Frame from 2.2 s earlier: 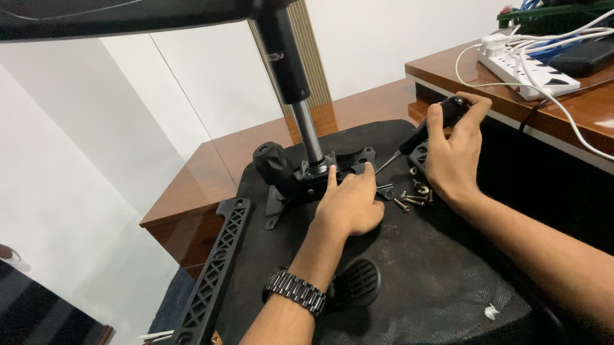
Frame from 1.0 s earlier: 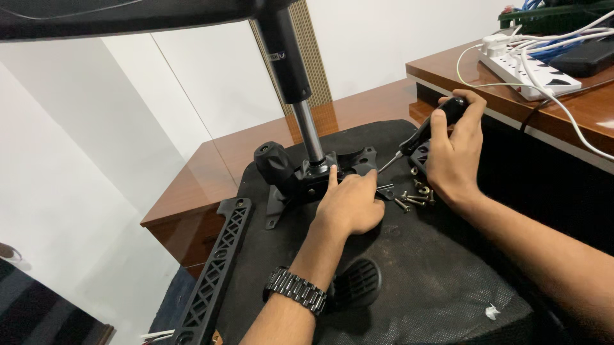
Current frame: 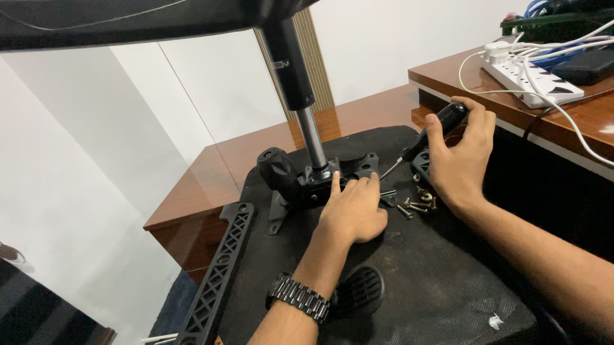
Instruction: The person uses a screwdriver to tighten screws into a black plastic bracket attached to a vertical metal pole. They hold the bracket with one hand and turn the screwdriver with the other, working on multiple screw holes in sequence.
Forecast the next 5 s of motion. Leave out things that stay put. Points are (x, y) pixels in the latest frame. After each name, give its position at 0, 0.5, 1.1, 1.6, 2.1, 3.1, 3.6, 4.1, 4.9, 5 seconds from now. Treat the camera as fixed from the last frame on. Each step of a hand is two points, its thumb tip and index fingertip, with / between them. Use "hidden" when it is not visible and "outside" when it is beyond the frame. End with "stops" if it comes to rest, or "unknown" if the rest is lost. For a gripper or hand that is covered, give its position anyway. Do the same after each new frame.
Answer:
left hand: (379, 212)/(370, 172) (377, 213)/(370, 172) (376, 214)/(368, 173) (377, 210)/(372, 181) (377, 212)/(372, 167) (376, 214)/(390, 154) (375, 215)/(389, 151) (379, 215)/(388, 151) (384, 217)/(382, 158) (381, 216)/(377, 172)
right hand: (433, 117)/(458, 99) (431, 119)/(458, 103) (426, 123)/(455, 102) (428, 115)/(456, 99) (441, 113)/(455, 104) (434, 117)/(454, 106) (433, 118)/(457, 101) (444, 123)/(453, 111) (424, 126)/(458, 100) (432, 126)/(462, 97)

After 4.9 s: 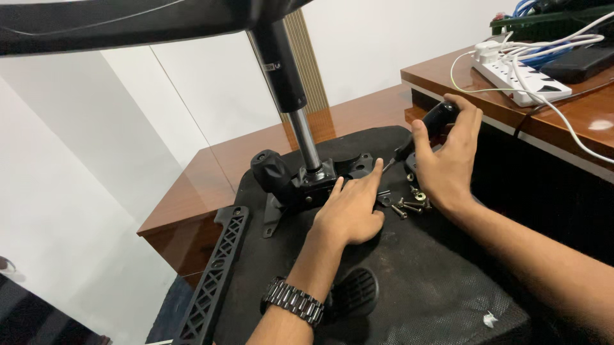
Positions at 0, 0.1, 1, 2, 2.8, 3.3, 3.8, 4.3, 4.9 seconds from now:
left hand: (379, 216)/(376, 156) (377, 215)/(371, 170) (376, 212)/(368, 167) (379, 214)/(383, 155) (381, 214)/(382, 158) (381, 214)/(382, 157) (363, 213)/(356, 164) (372, 213)/(366, 181) (374, 212)/(367, 180)
right hand: (417, 123)/(449, 97) (425, 124)/(454, 93) (420, 120)/(448, 95) (421, 118)/(443, 100) (425, 123)/(452, 95) (420, 127)/(452, 91) (428, 124)/(451, 94) (434, 114)/(463, 88) (432, 115)/(458, 93)

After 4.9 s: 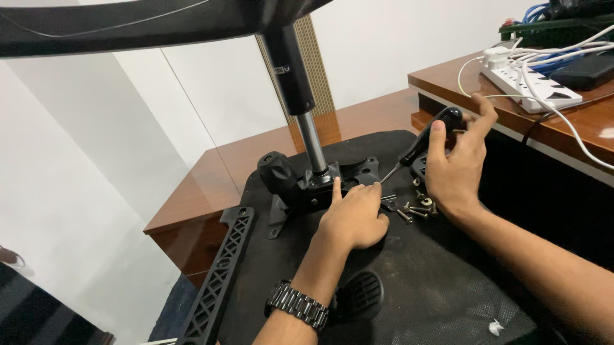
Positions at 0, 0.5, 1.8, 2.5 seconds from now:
left hand: (380, 217)/(373, 184) (386, 219)/(382, 190) (388, 222)/(391, 201) (387, 224)/(389, 205)
right hand: (441, 122)/(467, 100) (428, 122)/(456, 97) (430, 126)/(464, 100) (430, 126)/(453, 106)

